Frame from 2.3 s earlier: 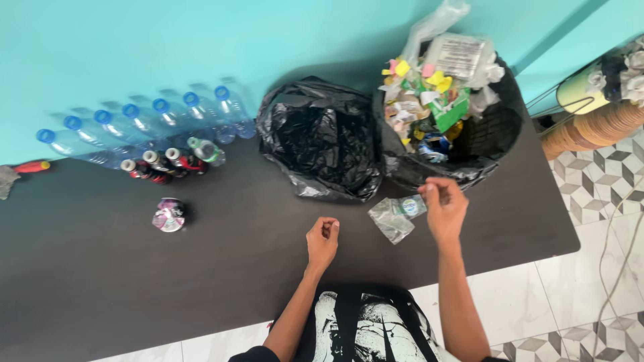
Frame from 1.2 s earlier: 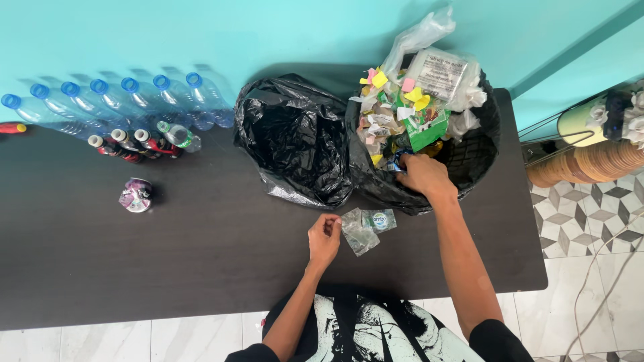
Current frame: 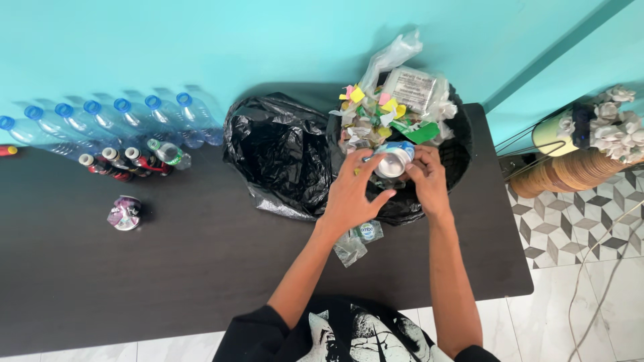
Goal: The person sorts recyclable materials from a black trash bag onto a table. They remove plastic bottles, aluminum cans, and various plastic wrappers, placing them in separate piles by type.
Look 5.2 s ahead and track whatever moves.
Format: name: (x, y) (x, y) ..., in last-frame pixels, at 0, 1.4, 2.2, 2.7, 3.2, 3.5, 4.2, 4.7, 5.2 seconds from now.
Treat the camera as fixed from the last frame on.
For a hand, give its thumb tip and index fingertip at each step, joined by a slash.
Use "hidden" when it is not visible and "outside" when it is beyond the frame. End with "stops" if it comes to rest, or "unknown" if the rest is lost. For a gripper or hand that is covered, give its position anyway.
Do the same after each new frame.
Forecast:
crushed blue can: (392, 161) (292, 178) (195, 207) (161, 225) (158, 219) (151, 214) (155, 202) stops
left hand: (389, 193)/(379, 159) (306, 200)/(314, 189) (219, 219)/(220, 208) (189, 230)/(192, 222) (157, 237)/(141, 224) (155, 238)/(142, 225) (189, 254)/(186, 255) (228, 243)/(225, 244) (269, 237)/(267, 236)
right hand: (408, 164)/(405, 160) (332, 192)/(336, 178) (254, 209)/(258, 199) (218, 226)/(224, 222) (210, 218)/(218, 214) (204, 216)/(217, 211) (236, 231)/(241, 226) (284, 228)/(284, 222) (330, 224)/(328, 219)

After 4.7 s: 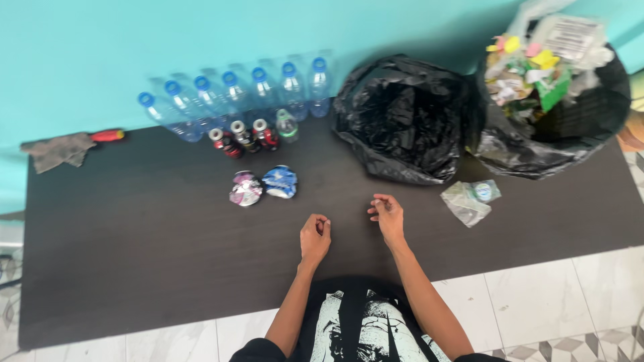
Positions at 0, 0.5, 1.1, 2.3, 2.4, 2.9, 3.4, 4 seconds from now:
trash basket with black liner: (551, 106) (551, 106) (551, 106) (497, 108) (497, 107) (497, 105) (498, 105) (493, 108)
left hand: (328, 220)/(326, 222) (369, 210)/(366, 209) (448, 176)/(443, 175) (467, 151)/(449, 142) (466, 151)/(448, 142) (466, 149)/(449, 140) (467, 149)/(449, 141) (461, 152)/(443, 145)
right hand: (378, 200)/(375, 196) (426, 191)/(422, 187) (535, 157)/(540, 147) (464, 129)/(460, 107) (470, 128)/(468, 109) (466, 136)/(464, 122) (497, 127)/(487, 126) (519, 115)/(512, 110)

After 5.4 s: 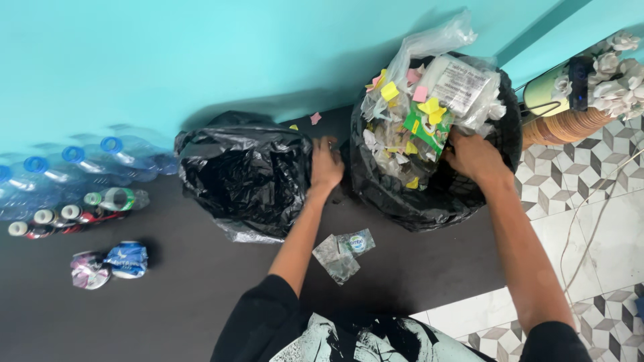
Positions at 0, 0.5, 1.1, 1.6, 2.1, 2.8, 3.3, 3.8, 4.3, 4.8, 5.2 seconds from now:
pink and yellow paper scraps: (315, 119) (315, 119) (325, 98) (325, 102) (314, 102) (308, 111) (328, 95) (399, 120) (392, 140) stops
left hand: (335, 153)/(334, 139) (322, 147)/(324, 137) (321, 126)/(325, 121) (322, 132)/(319, 118) (307, 120)/(306, 117) (312, 124)/(306, 115) (322, 108)/(323, 101) (398, 129)/(403, 108) (379, 108)/(365, 83) (395, 102)/(384, 91) (391, 104)/(380, 93)
right hand: (446, 155)/(450, 134) (445, 155)/(451, 137) (441, 157)/(449, 136) (441, 154)/(449, 134) (442, 153)/(451, 135) (444, 153)/(452, 134) (444, 152)/(453, 135) (456, 141)/(454, 127) (452, 137)/(451, 129) (451, 144)/(451, 140) (457, 162)/(477, 149)

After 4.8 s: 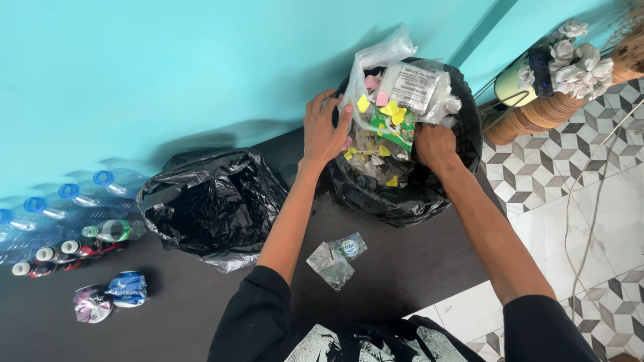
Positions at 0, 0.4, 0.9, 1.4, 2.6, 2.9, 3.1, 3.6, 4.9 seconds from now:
small dark-labelled bottle: hidden (430, 146) (429, 149) (437, 168) (234, 237) (219, 249) (202, 261) (151, 285) (141, 218)
trash basket with black liner: (404, 145) (409, 142) (407, 141) (385, 134) stops
left hand: (350, 109)/(340, 101) (344, 111)/(334, 102) (358, 136)/(345, 123) (358, 193)/(353, 187) (254, 236)/(250, 226) (245, 251)/(232, 242) (228, 261)/(214, 259) (183, 280)/(159, 275) (189, 288)/(183, 282)
right hand: (422, 142)/(422, 138) (424, 157)/(442, 142) (420, 150)/(443, 141) (469, 187)/(459, 166) (426, 165)/(402, 135) (298, 218)/(290, 204) (229, 262)/(233, 242) (164, 296)/(173, 258) (158, 220)/(155, 197)

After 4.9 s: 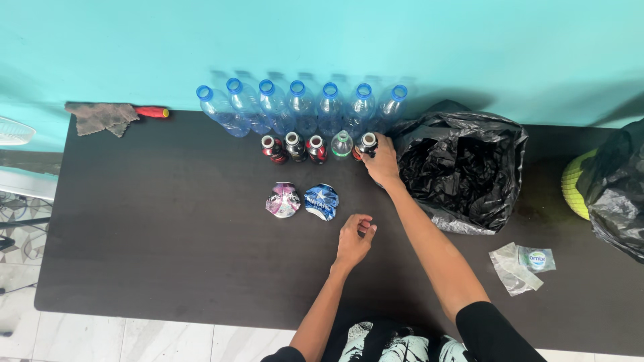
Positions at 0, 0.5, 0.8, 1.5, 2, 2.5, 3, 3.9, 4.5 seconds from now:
trash basket with black liner: (614, 189) (614, 189) (614, 189) (614, 189) (614, 189) (599, 180) (601, 187) (612, 191) (613, 187)
left hand: (374, 227)/(370, 219) (374, 226)/(369, 220) (383, 231)/(379, 224) (455, 264)/(454, 258) (532, 245)/(521, 232) (567, 205)/(539, 191) (564, 236)/(536, 219) (571, 240)/(535, 220) (571, 244)/(535, 224)
right hand: (363, 157)/(373, 136) (365, 168)/(381, 144) (397, 216)/(411, 197) (511, 279)/(559, 271) (555, 308)/(593, 308) (596, 317)/(630, 314) outside (575, 209)/(593, 192) outside

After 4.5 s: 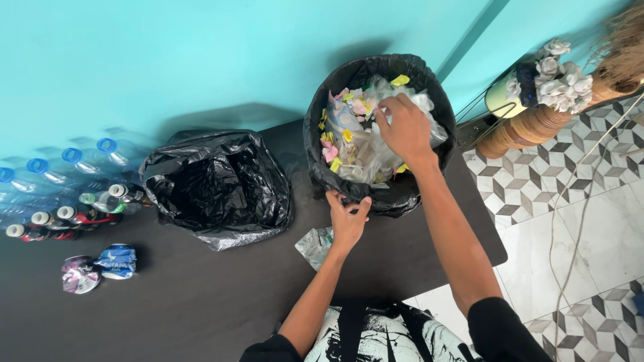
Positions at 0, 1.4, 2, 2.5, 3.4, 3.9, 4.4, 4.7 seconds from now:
clear plastic bottle with blue neck: hidden (385, 118) (393, 87) (411, 78) (304, 191) (233, 221) (169, 195) (153, 128)
trash basket with black liner: (379, 134) (386, 131) (388, 130) (389, 125) stops
open empty black trash bag: (217, 189) (217, 189) (217, 189) (217, 189) (217, 189) (217, 189) (217, 189) (240, 190)
left hand: (368, 198)/(344, 190) (374, 189)/(349, 183) (375, 178)/(350, 174) (376, 174)/(353, 170) (293, 223)/(255, 214) (238, 246)/(209, 234) (221, 238)/(195, 226) (250, 228)/(234, 213)
right hand: (378, 112)/(381, 109) (381, 128)/(388, 126) (404, 102)/(411, 97) (447, 133)/(439, 132) (347, 175)/(355, 161) (247, 209)/(251, 192) (189, 178)/(192, 160) (169, 115)/(175, 95)

